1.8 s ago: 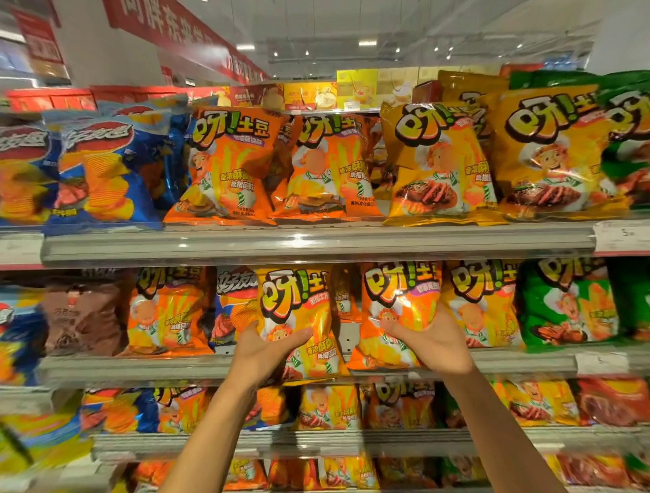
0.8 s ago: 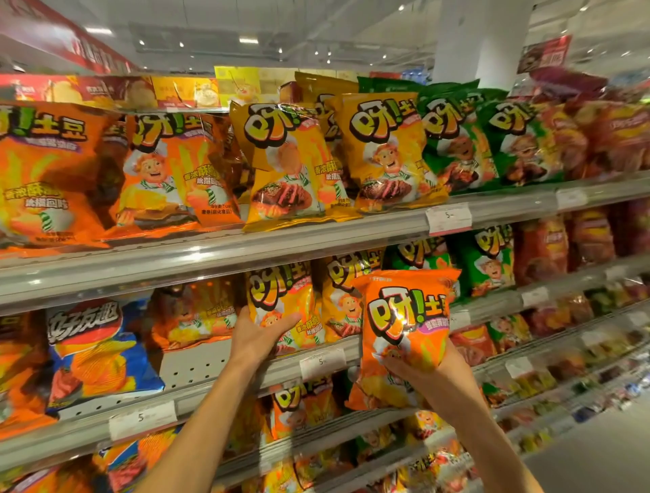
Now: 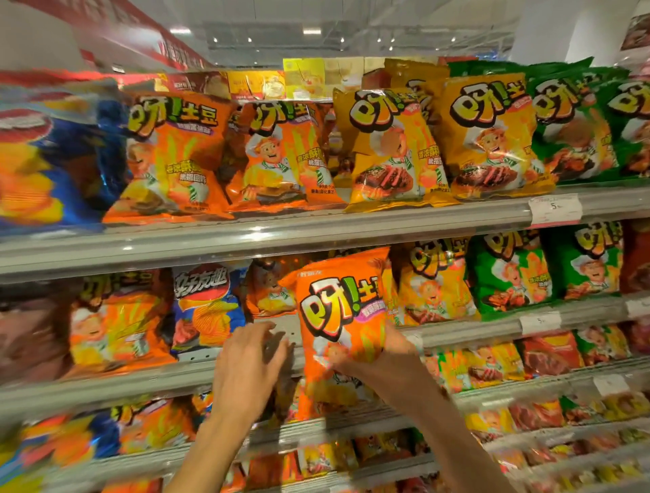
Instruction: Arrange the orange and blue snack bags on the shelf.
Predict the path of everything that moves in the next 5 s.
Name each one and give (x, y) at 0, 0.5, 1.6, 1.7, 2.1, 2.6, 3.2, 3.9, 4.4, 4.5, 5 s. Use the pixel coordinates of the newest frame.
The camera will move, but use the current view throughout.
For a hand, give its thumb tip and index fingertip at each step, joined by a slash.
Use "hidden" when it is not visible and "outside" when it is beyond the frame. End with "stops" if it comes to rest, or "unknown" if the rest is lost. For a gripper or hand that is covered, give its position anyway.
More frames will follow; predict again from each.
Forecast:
orange potato stick bag: (340, 327) (290, 297) (293, 299) (291, 300) (250, 303) stops
orange potato stick bag: (117, 323) (117, 323) (117, 323) (117, 323) (117, 323) (139, 320) (137, 325) (148, 318) (222, 308) (222, 308) (210, 310)
blue potato chip bag: (208, 307) (208, 307) (208, 307) (208, 307) (208, 307) (204, 309) (213, 309) (232, 309) (317, 327) (319, 329) (261, 329)
left hand: (286, 343)/(274, 328) (224, 371)/(216, 370) (228, 370)/(218, 366) (227, 369)/(218, 365) (187, 366)/(185, 350) (89, 341)/(69, 331) (120, 334)/(100, 319) (132, 324)/(123, 312) (214, 316)/(199, 302) (217, 318)/(206, 304) (193, 334)/(179, 317)
right hand: (326, 364)/(347, 334) (273, 293)/(326, 273) (278, 309)/(318, 292) (288, 313)/(330, 286) (263, 331)/(283, 308) (170, 331)/(227, 312) (171, 317)/(229, 297) (197, 317)/(254, 295) (280, 350)/(323, 333) (281, 351)/(325, 333) (223, 353)/(274, 328)

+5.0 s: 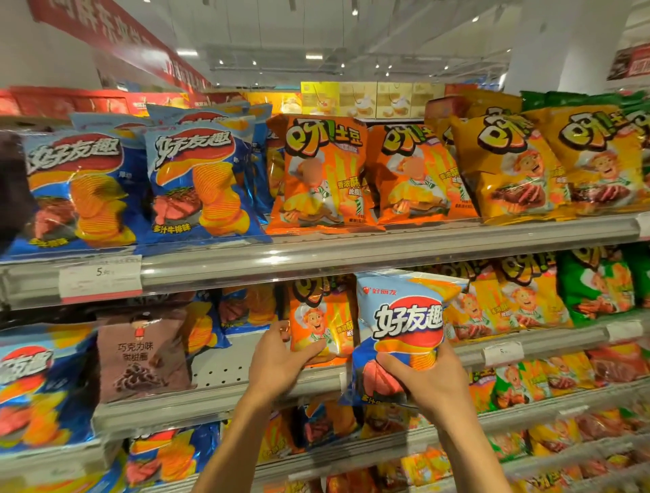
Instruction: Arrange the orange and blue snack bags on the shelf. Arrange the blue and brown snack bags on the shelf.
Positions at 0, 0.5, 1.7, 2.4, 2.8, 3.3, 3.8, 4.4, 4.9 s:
orange potato stick bag: (321, 319) (340, 317) stops
blue potato chip bag: (400, 335) (273, 342) (240, 332) (246, 327) (222, 325) stops
blue potato chip bag: (43, 386) (43, 386) (43, 386) (43, 386) (43, 386) (43, 386) (52, 383) (11, 383) (133, 339)
brown chocolate ring snack bag: (143, 355) (143, 355) (143, 355) (143, 355) (143, 355) (143, 355) (144, 348) (147, 345) (221, 373)
left hand: (327, 342)/(297, 326) (201, 399)/(192, 394) (211, 415)/(190, 392) (206, 415)/(192, 394) (145, 426)/(144, 401) (8, 420)/outside (43, 404)/(47, 382) outside (119, 332)/(103, 348)
right hand: (375, 359)/(407, 335) (250, 370)/(290, 343) (220, 340)/(263, 315) (226, 335)/(284, 313) (221, 351)/(261, 331) (126, 377)/(183, 346) (109, 368)/(165, 332) (116, 356)/(168, 328) (192, 384)/(237, 365)

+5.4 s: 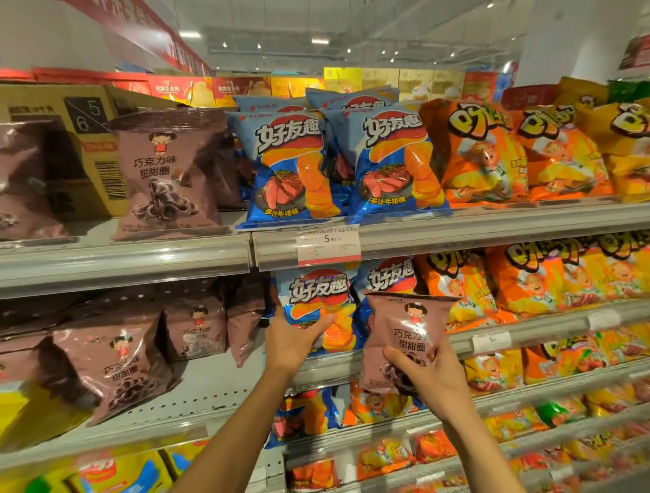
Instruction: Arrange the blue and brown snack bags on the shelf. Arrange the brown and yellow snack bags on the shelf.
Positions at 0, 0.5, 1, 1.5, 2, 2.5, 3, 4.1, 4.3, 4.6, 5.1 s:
brown chocolate ring snack bag: (405, 343) (352, 341) (211, 354) (215, 360) (223, 352) stops
yellow noodle snack bag: (30, 415) (30, 415) (30, 415) (30, 415) (30, 415) (30, 415) (18, 404) (67, 386) (80, 395) (46, 414) outside
left hand: (334, 318)/(310, 311) (263, 374)/(238, 356) (134, 454)/(128, 442) (135, 430)/(138, 426) (57, 472)/(58, 456) outside outside outside outside (2, 436)/(4, 391) outside
right hand: (385, 354)/(414, 339) (321, 361)/(350, 332) (188, 375)/(217, 348) (194, 377)/(216, 364) (138, 412)/(168, 380) outside/(19, 418) outside/(18, 394) (27, 400)/(59, 380) (36, 412)/(85, 379) (4, 436)/(60, 396) outside

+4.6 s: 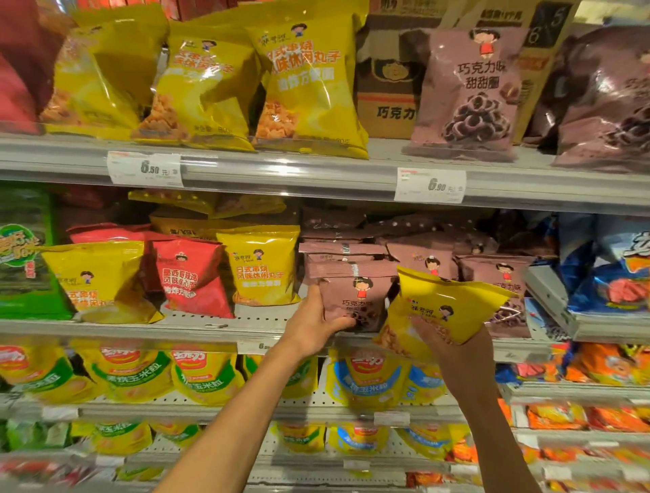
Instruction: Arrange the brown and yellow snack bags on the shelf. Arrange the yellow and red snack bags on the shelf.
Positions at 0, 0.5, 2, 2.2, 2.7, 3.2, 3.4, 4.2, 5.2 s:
brown chocolate ring snack bag: (354, 297) (325, 293) stops
yellow noodle snack bag: (442, 313) (352, 312) (264, 285) (263, 288) (271, 290) stops
yellow noodle snack bag: (102, 282) (102, 282) (102, 282) (102, 282) (102, 282) (110, 279) (118, 281) (88, 276) (181, 269)
red noodle snack bag: (192, 278) (192, 278) (192, 278) (192, 278) (192, 278) (191, 273) (195, 271) (176, 272) (220, 348)
left hand: (353, 322)/(333, 286) (279, 321)/(274, 311) (199, 324)/(200, 325) (203, 326)/(203, 322) (104, 328)/(105, 327) (102, 308)/(88, 266) (115, 305)/(99, 265) (101, 297)/(78, 265) (193, 290)/(194, 266)
right hand: (418, 324)/(432, 301) (321, 329)/(335, 308) (237, 288)/(271, 275) (240, 296)/(271, 294) (233, 316)/(264, 314) (158, 285)/(211, 260) (157, 282)/(212, 259) (145, 278)/(198, 260) (196, 362)/(226, 336)

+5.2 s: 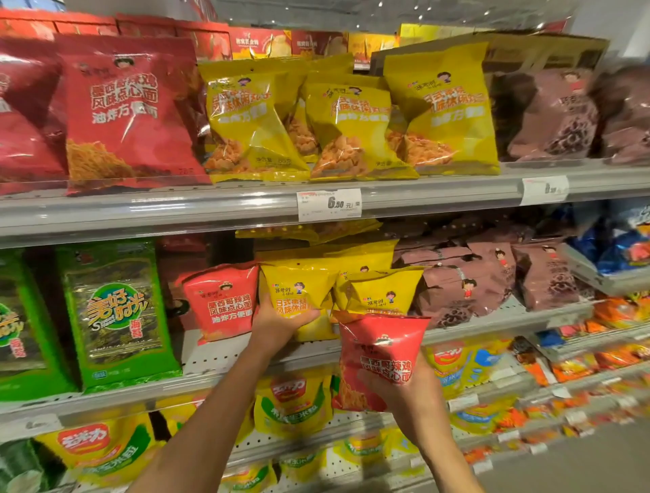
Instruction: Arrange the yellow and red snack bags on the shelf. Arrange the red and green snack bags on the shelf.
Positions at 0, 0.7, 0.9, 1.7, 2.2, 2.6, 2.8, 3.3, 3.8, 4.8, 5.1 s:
red noodle snack bag: (379, 361) (282, 339) (232, 322) (234, 323) (226, 325) (235, 325) stops
green seaweed pack: (117, 314) (117, 314) (117, 314) (117, 314) (117, 314) (117, 314) (117, 314) (127, 306) (116, 314) outside outside
left hand: (321, 314)/(290, 294) (190, 368)/(183, 364) (152, 389)/(146, 390) (161, 383)/(154, 388) (152, 384)/(150, 385) (54, 393)/(56, 389) outside outside outside outside outside
right hand: (358, 379)/(375, 350) (243, 361)/(266, 326) (198, 346)/(220, 314) (201, 336)/(248, 307) (213, 357)/(241, 328) (173, 376)/(180, 368) (130, 370)/(157, 348) (121, 331)/(156, 310) (110, 338)/(139, 319) outside outside

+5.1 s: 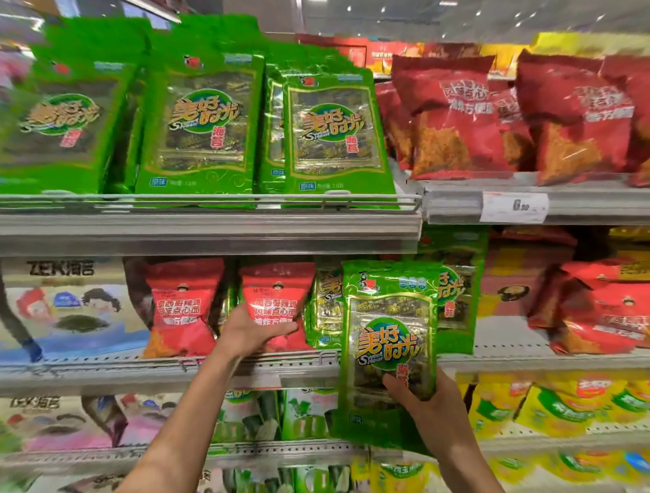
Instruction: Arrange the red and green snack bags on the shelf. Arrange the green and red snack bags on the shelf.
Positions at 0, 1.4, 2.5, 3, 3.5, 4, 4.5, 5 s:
green seaweed pack: (389, 353) (266, 296) (272, 302) stops
red noodle snack bag: (276, 305) (162, 398) (445, 321) (517, 298) stops
green seaweed pack: (455, 289) (455, 289) (455, 289) (455, 289) (455, 289) (455, 289) (441, 285) (398, 308)
left hand: (298, 332)/(276, 315) (183, 422)/(166, 414) (474, 352)/(447, 335) (554, 317)/(507, 301) (556, 321)/(497, 304) (478, 335)/(462, 331) (346, 369)/(334, 376) (217, 338)/(207, 343)
right hand: (385, 377)/(392, 361) (262, 303)/(290, 314) (510, 341)/(516, 369) (538, 351)/(537, 374) (543, 345)/(539, 376) (481, 312)/(484, 306) (430, 299)/(434, 289) (387, 311)/(395, 308)

